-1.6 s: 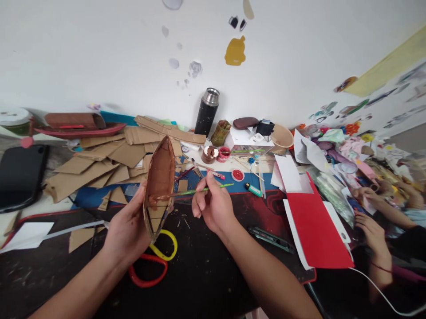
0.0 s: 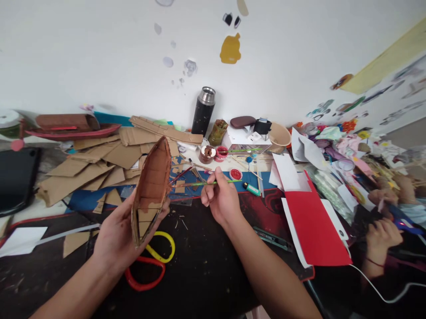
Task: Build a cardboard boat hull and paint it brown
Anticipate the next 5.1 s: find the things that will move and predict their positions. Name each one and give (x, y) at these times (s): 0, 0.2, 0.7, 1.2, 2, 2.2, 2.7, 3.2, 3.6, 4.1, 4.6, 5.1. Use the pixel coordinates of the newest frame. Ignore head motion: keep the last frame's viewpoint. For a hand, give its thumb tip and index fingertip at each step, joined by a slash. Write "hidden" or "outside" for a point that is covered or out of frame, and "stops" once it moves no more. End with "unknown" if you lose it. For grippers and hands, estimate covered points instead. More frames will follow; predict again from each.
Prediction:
thin green paintbrush: (201, 183) (196, 191) (199, 186) (199, 185) (197, 192) (201, 185) (198, 191) (195, 193) (192, 197) (196, 188) (199, 186) (192, 193)
left hand: (136, 199)/(151, 185) (137, 199)/(151, 186) (141, 199)/(152, 185) (141, 200)/(152, 185) (141, 201)/(152, 184) (140, 199)/(152, 185) (137, 200)/(148, 180) (133, 197)/(148, 184) (143, 200)/(143, 181) (137, 199)/(151, 186) (137, 198)/(150, 183) (138, 190)/(146, 174)
right hand: (218, 164)/(210, 183) (216, 165)/(207, 187) (215, 162)/(208, 183) (215, 160)/(208, 181) (211, 166)/(203, 188) (216, 162)/(208, 184) (215, 166)/(206, 188) (212, 173)/(205, 191) (210, 175)/(204, 196) (210, 171)/(203, 189) (214, 167)/(207, 186) (203, 174)/(196, 194)

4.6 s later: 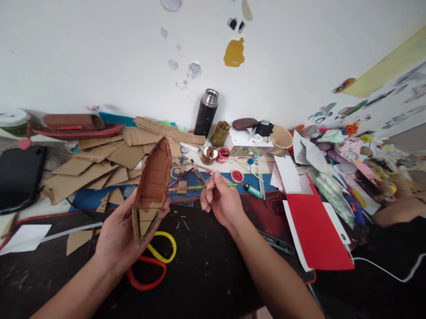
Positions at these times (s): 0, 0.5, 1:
brown cardboard boat hull: (153, 187) (153, 182) (150, 177)
thin green paintbrush: (201, 187) (194, 193) (196, 190)
left hand: (139, 198)/(152, 183) (141, 189)/(149, 174) (145, 188)/(147, 176)
right hand: (216, 168)/(209, 187) (206, 175)/(198, 195) (207, 172)/(200, 192)

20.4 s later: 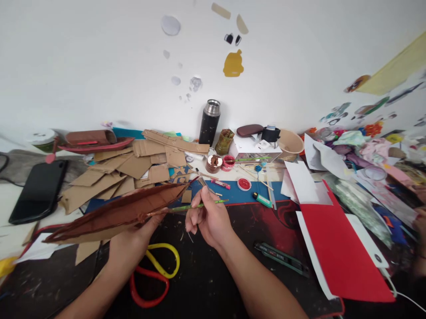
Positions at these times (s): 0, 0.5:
left hand: (163, 206)/(159, 199) (162, 208)/(158, 211)

